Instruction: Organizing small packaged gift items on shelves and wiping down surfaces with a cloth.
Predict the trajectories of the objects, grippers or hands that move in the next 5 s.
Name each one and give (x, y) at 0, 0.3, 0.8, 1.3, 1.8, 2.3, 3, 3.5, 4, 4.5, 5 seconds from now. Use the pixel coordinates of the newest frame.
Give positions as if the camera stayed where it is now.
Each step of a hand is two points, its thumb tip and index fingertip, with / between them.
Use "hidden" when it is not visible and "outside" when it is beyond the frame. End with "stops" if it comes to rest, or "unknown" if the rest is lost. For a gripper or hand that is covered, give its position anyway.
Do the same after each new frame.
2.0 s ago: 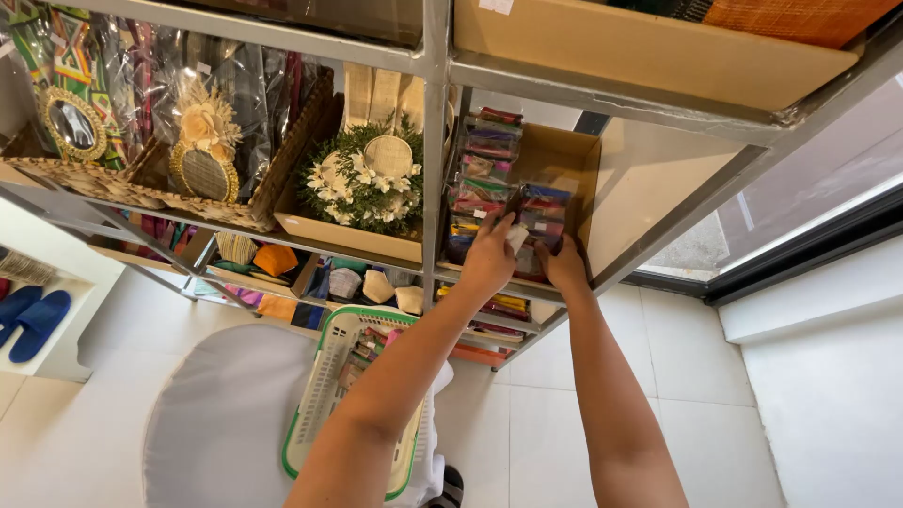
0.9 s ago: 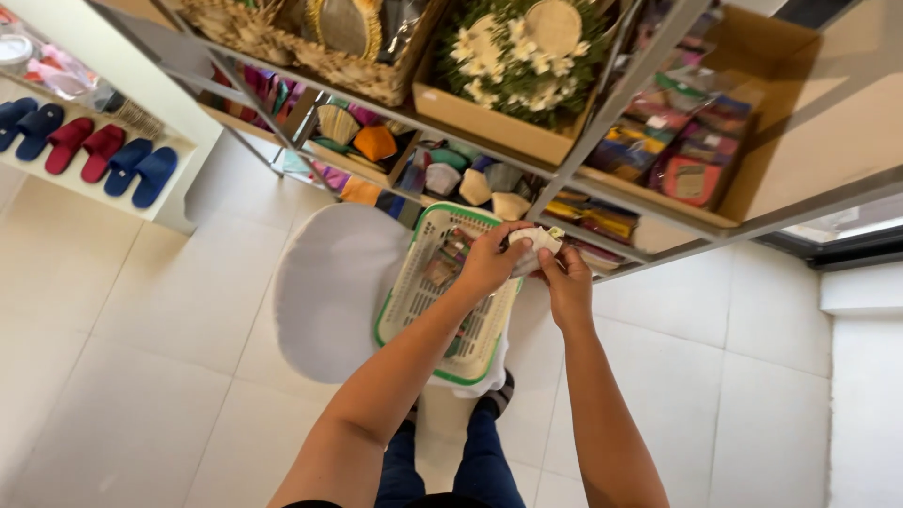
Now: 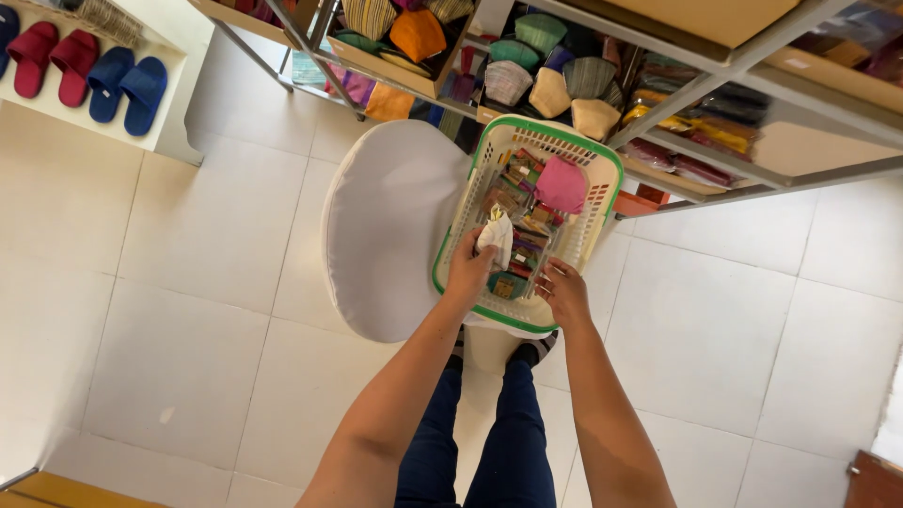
white wiping cloth: (495, 238) (485, 243) (484, 244) (476, 249) (495, 240) (544, 237) (484, 215) (489, 208) (497, 205) (494, 210) (532, 289)
clear packet of pouches with teal end: (518, 265) (518, 265) (519, 242) (523, 248) (566, 290) (578, 285) (521, 250) (514, 270) stops
clear packet of pouches with brown end: (511, 188) (511, 188) (511, 188) (511, 188) (511, 188) (511, 188) (511, 188) (515, 185) (515, 193) (530, 228) (577, 245)
left hand: (494, 247)/(491, 229) (483, 251)/(479, 235) (483, 251)/(479, 236) (475, 256)/(472, 241) (492, 253)/(490, 230) (534, 253)/(539, 225) (482, 222)/(480, 209) (485, 214)/(483, 197) (489, 208)/(485, 198) (489, 228)/(485, 207) (502, 300)/(522, 280)
right hand: (549, 265)/(549, 259) (531, 271)/(543, 265) (520, 262)/(542, 259) (530, 263)/(536, 262) (573, 282)/(581, 263) (592, 274)/(583, 255) (525, 257)/(539, 255) (511, 214)/(525, 202) (514, 200)/(514, 208) (539, 236)/(534, 230) (570, 270)/(567, 249)

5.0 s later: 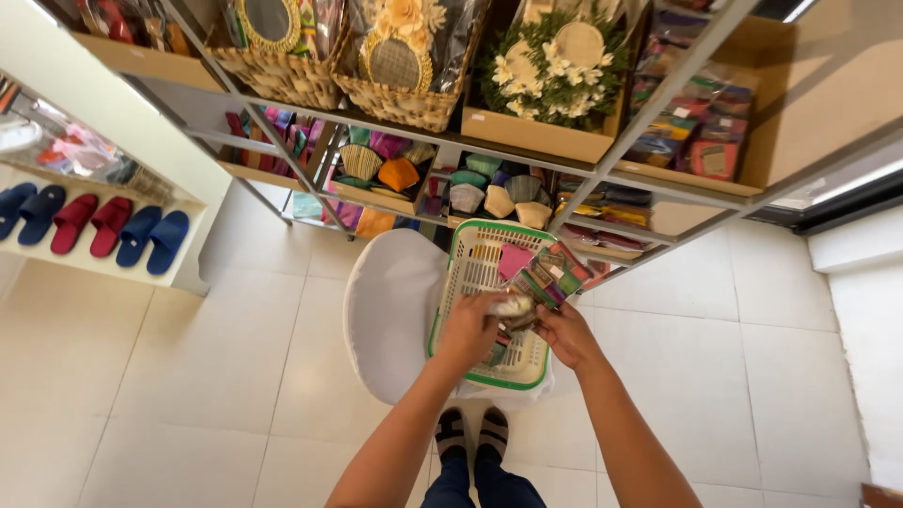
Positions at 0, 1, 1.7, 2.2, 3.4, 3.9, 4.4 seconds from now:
white wiping cloth: (512, 305) (639, 331) (682, 303) (647, 274) (705, 242) (750, 147) (758, 100)
clear packet of pouches with brown end: (542, 286) (641, 353) (692, 387) (729, 407) (832, 218) (860, 81) (781, 54)
left hand: (492, 318)/(503, 299) (609, 337)/(638, 337) (654, 300)/(687, 297) (639, 290)/(652, 268) (743, 226)/(721, 188) (779, 118)/(746, 104) (776, 66)/(743, 47)
right hand: (541, 306)/(536, 294) (624, 336)/(614, 311) (660, 364)/(648, 333) (692, 369)/(670, 333) (759, 247)/(762, 223) (796, 138)/(784, 119) (734, 122)/(749, 111)

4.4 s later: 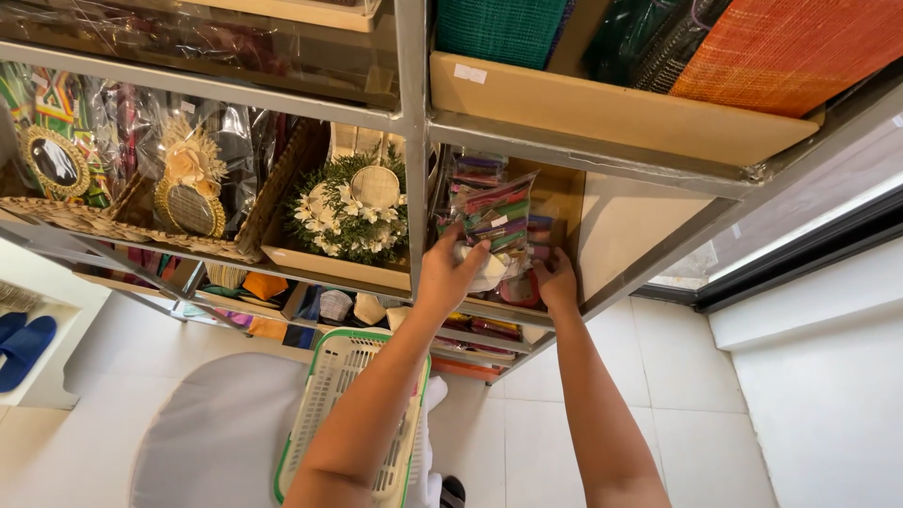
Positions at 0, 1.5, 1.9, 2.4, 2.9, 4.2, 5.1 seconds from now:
white wiping cloth: (484, 270) (492, 281) (513, 292) (517, 289) (511, 299) (499, 326) (343, 431)
clear packet of pouches with brown end: (497, 230) (505, 242) (501, 243) (516, 223) hidden hidden hidden
clear packet of pouches with red end: (525, 275) (569, 275) (557, 269) (555, 259) (548, 245) (543, 259) (505, 281)
left hand: (486, 244)/(469, 221) (492, 255)/(471, 230) (522, 268)/(512, 242) (518, 262)/(511, 235) (512, 274)/(508, 260) (497, 304)/(494, 284) (332, 443)/(338, 420)
right hand: (536, 259)/(554, 246) (571, 295)/(601, 273) (562, 293)/(592, 271) (560, 288)/(589, 265) (547, 269)/(571, 250) (542, 295)/(574, 272) (360, 426)/(363, 410)

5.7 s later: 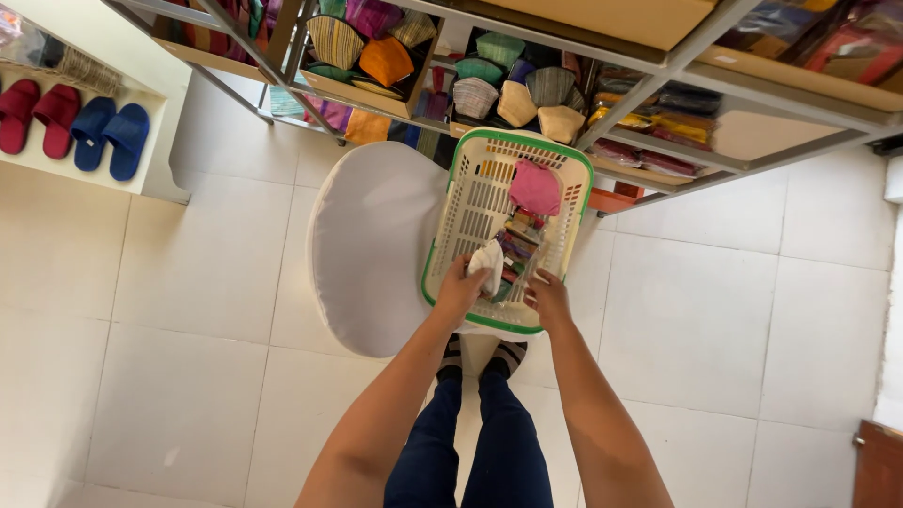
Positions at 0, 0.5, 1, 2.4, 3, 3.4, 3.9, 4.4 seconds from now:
white wiping cloth: (487, 264) (487, 260) (468, 256) (679, 356) (778, 411) (716, 360) (657, 269) (656, 268)
clear packet of pouches with teal end: (511, 264) (513, 250) (509, 257) (590, 335) (741, 294) (811, 290) (752, 307) (749, 313)
left hand: (488, 269)/(483, 259) (487, 264)/(490, 255) (468, 263)/(463, 246) (633, 372)/(703, 369) (711, 415)/(782, 414) (663, 365)/(721, 355) (653, 282)/(654, 240) (635, 278)/(677, 265)
right hand: (530, 277)/(535, 269) (505, 267)/(517, 260) (511, 263)/(520, 257) (585, 360)/(608, 308) (722, 346)/(739, 300) (804, 333)/(825, 285) (782, 356)/(767, 303) (751, 361)/(778, 304)

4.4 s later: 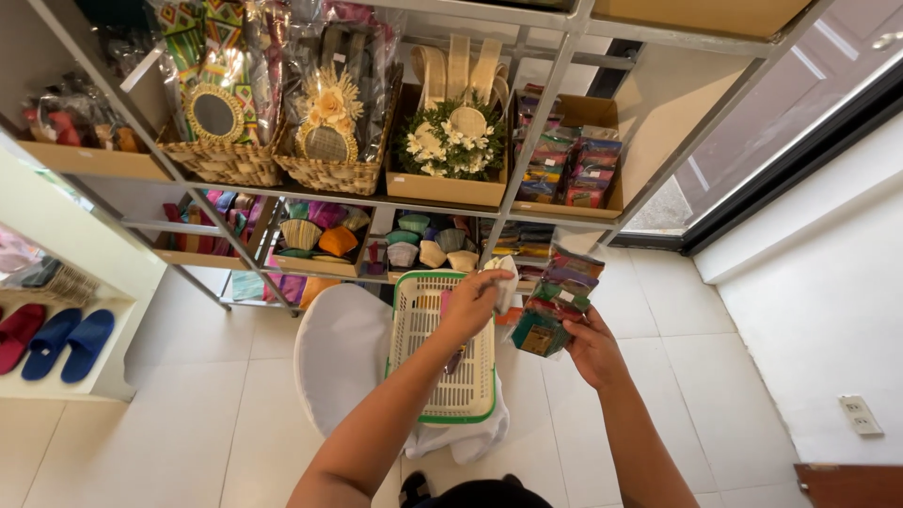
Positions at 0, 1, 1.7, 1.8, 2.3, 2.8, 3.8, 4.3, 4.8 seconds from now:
white wiping cloth: (501, 281) (585, 133) (569, 91) (566, 89) (562, 59) (559, 60) (563, 64) (566, 88) (565, 103)
clear packet of pouches with teal end: (557, 301) (612, 155) (600, 102) (598, 101) (595, 84) (583, 91) (587, 94) (590, 117) (590, 125)
left hand: (493, 288)/(509, 277) (593, 134)/(590, 136) (576, 95)/(579, 92) (580, 95)/(580, 91) (577, 71)/(573, 65) (566, 71)/(567, 69) (568, 71)/(569, 72) (572, 98)/(573, 94) (568, 113)/(567, 108)
right hand: (568, 323)/(569, 295) (621, 182)/(618, 157) (635, 112)/(646, 93) (621, 115)/(633, 94) (592, 113)/(601, 112) (592, 124)/(591, 122) (574, 126)/(576, 125) (605, 134)/(602, 131) (611, 137)/(605, 134)

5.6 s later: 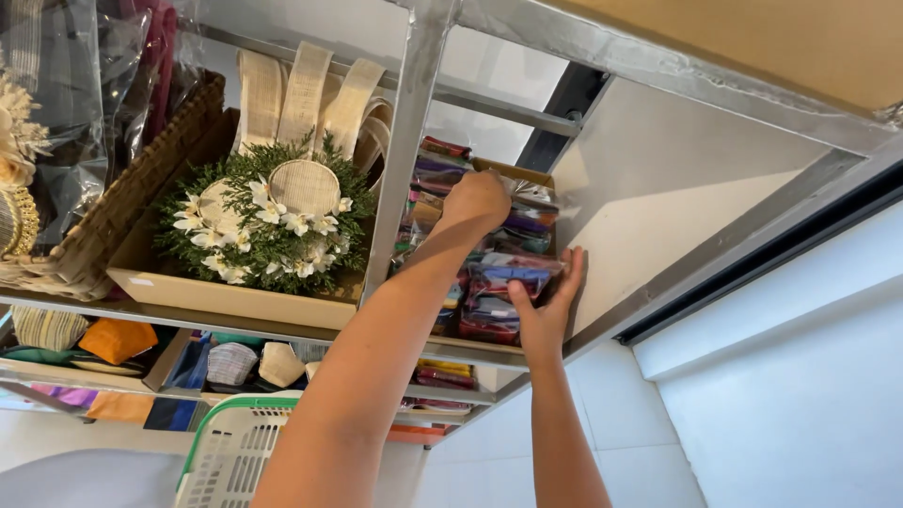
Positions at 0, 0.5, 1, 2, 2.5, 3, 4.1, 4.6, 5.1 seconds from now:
white wiping cloth: (492, 145) (495, 132) (480, 257) (464, 297) (469, 335) (287, 481) outside outside outside
clear packet of pouches with teal end: (528, 214) (510, 208) stops
clear packet of pouches with red end: (502, 299) (506, 296) (518, 293) (513, 279) (510, 293) (505, 280) stops
left hand: (498, 189)/(493, 187) (498, 152)/(506, 142) (483, 276)/(494, 260) (461, 323)/(470, 284) (462, 361)/(479, 326) (282, 501)/(267, 453) outside outside outside
right hand: (511, 283)/(579, 249) (527, 277)/(555, 253) (534, 273)/(539, 266) (524, 288)/(548, 278) (518, 309)/(552, 292) (359, 476)/(368, 456) outside outside outside

